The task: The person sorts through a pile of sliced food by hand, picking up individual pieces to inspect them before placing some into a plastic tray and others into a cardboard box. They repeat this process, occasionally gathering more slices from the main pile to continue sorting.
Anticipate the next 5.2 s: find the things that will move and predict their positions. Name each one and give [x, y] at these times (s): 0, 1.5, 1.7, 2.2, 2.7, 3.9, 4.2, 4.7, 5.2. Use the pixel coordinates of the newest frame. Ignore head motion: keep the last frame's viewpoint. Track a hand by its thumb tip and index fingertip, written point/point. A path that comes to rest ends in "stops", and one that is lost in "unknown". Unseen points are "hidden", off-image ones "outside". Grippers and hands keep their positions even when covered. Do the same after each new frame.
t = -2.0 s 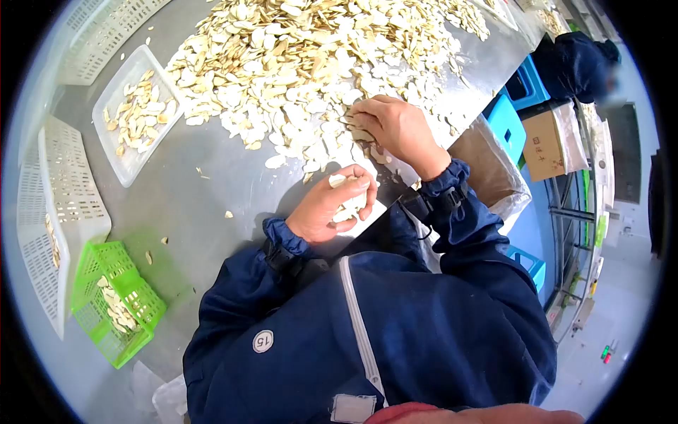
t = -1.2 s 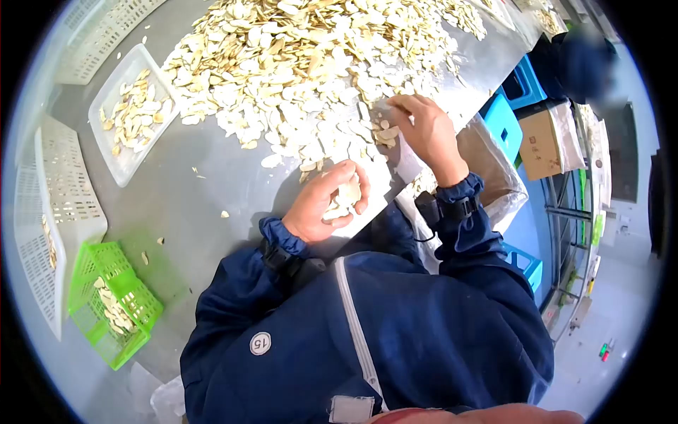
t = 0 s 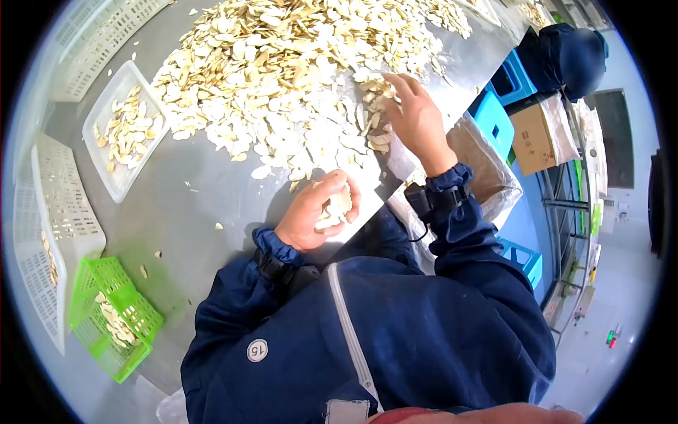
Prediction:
handful of pale dried slices: [335, 209] [334, 201] [334, 202] [333, 203] [339, 212] [337, 208] [338, 209] [346, 236] [335, 201]
left hand: [340, 175]/[351, 198] [328, 165]/[350, 182] [328, 166]/[350, 182] [330, 168]/[351, 185] [339, 175]/[355, 197] [334, 172]/[352, 193] [345, 179]/[360, 202] [363, 210]/[370, 238] [334, 171]/[352, 188]
right hand: [385, 101]/[381, 80] [415, 109]/[410, 100] [376, 93]/[374, 80] [398, 94]/[394, 84] [341, 172]/[328, 149] [388, 105]/[392, 96] [447, 134]/[451, 124] [286, 170]/[264, 155] [316, 100]/[301, 83]

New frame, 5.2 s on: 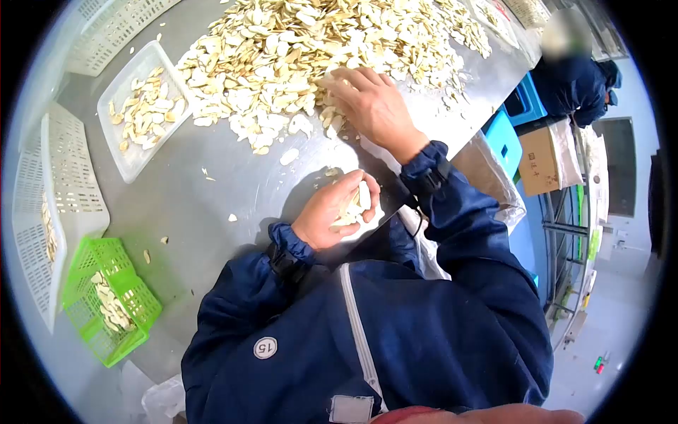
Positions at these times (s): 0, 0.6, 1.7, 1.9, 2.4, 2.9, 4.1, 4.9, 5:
small bunch of pale dried slices: hidden hidden hidden hidden [334, 171] [336, 195] [329, 187] stops
left hand: [358, 174]/[373, 192] [362, 218]/[371, 197] [349, 160]/[343, 153] [357, 170]/[357, 161] [326, 151]/[336, 153] [334, 149]/[359, 161] [337, 162]/[353, 164] [333, 156]/[351, 159] [340, 163]/[351, 164]
right hand: [345, 103]/[332, 85] [388, 119]/[386, 109] [353, 161]/[350, 144] [358, 169]/[350, 150] [386, 113]/[382, 99] [382, 145]/[372, 128] [368, 85]/[375, 85] [398, 176]/[391, 162] [415, 157]/[411, 146]

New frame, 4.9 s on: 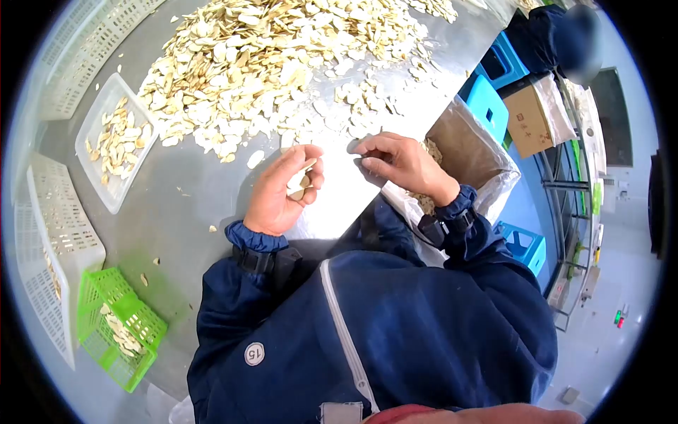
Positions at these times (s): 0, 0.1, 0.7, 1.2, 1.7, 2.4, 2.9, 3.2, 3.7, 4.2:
small bunch of pale dried slices: [300, 180] [300, 182] [279, 176] [280, 176] [255, 180] [269, 180] [271, 182] [271, 183] [278, 181] hidden
left hand: [294, 151]/[315, 150] [302, 157]/[315, 155] [278, 147]/[287, 134] [279, 146]/[285, 128] [241, 147]/[253, 127] [262, 146]/[272, 133] [264, 148]/[274, 135] [266, 149]/[276, 136] [276, 152]/[289, 142] [279, 148]/[291, 140]
right hand: [368, 159]/[359, 146] [385, 136]/[379, 126] [416, 100]/[415, 91] [396, 125]/[396, 118] [308, 176]/[296, 150] [374, 126]/[371, 110] [367, 118]/[366, 102] [385, 91]/[383, 84] [354, 87]/[354, 81] [360, 79]/[359, 76]

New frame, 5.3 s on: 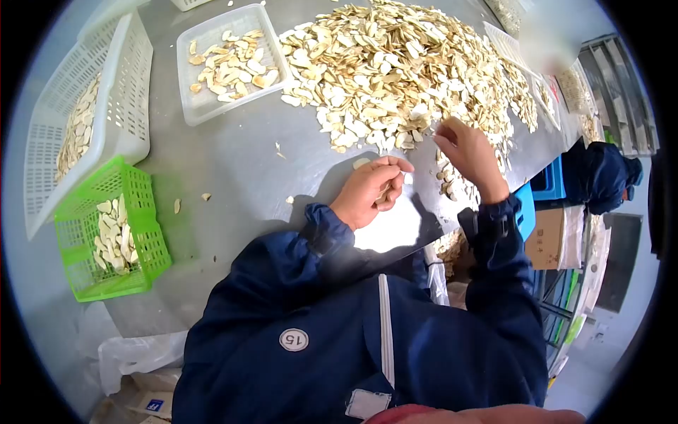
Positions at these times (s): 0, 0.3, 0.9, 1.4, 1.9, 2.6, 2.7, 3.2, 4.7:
small bunch of pale dried slices: [383, 192] [382, 192] [378, 191] [380, 191] [380, 191] [381, 190] [381, 191] [386, 191] [398, 208]
left hand: [398, 170]/[409, 170] [396, 167]/[406, 169] [390, 164]/[400, 164] [392, 165]/[402, 165] [388, 168]/[395, 167] [394, 166]/[402, 165] [395, 167]/[403, 165] [396, 169]/[407, 169] [413, 176]/[426, 196]
right hand: [437, 136]/[441, 132] [395, 92]/[394, 57] [447, 161]/[456, 144] [490, 197]/[495, 192] [417, 152]/[418, 128] [452, 156]/[455, 153] [448, 155]/[451, 151] [444, 151]/[446, 147] [438, 175]/[434, 166]

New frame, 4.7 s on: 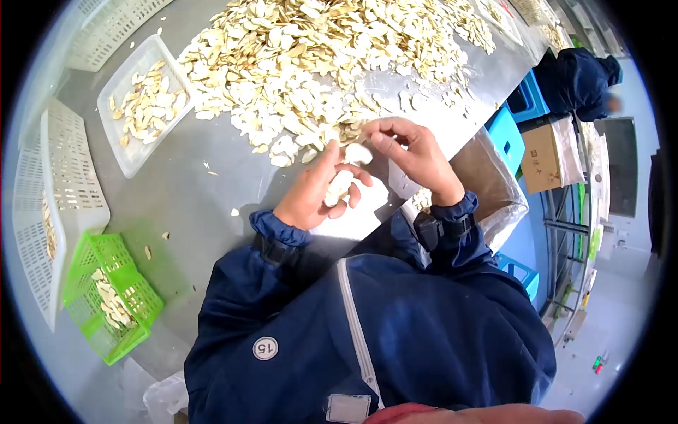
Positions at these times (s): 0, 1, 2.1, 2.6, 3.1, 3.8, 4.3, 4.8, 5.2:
small bunch of pale dried slices: [338, 188] [364, 213] [342, 187] [343, 201] [344, 200] [344, 201] [348, 202] stops
left hand: [343, 148]/[368, 164] [380, 218]/[385, 219] [348, 156]/[365, 172] [363, 178]/[372, 185] [362, 178]/[373, 184] [363, 179]/[375, 185] [364, 181]/[376, 189] [366, 188]/[372, 196] [366, 191]/[377, 197]
right hand: [378, 134]/[372, 126] [380, 137]/[376, 124] [377, 137]/[371, 116] [420, 122]/[418, 111] [378, 124]/[379, 115] [367, 127]/[367, 118] [359, 128]/[365, 121] [250, 92]/[246, 61] [375, 170]/[369, 162]

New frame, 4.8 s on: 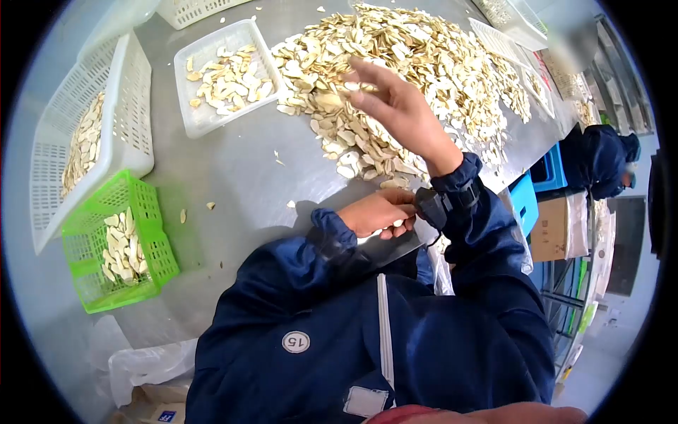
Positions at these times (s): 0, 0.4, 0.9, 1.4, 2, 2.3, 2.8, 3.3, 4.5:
small bunch of pale dried slices: [394, 223] [396, 224] [395, 223] [396, 221] [396, 218] [397, 218] [397, 227] [397, 226] [397, 238]
left hand: [415, 212]/[417, 220] [415, 213]/[421, 222] [414, 209]/[420, 219] [414, 207]/[420, 217] [413, 203]/[420, 213] [415, 203]/[420, 214] [417, 215]/[421, 227] [416, 214]/[420, 226] [418, 227]/[420, 240]
right hand: [358, 103]/[357, 77] [424, 199]/[420, 192] [459, 171]/[461, 158] [462, 179]/[462, 171] [469, 185]/[464, 175] [480, 185]/[484, 174] [456, 181]/[459, 176] [445, 153]/[451, 139] [395, 166]/[389, 150]

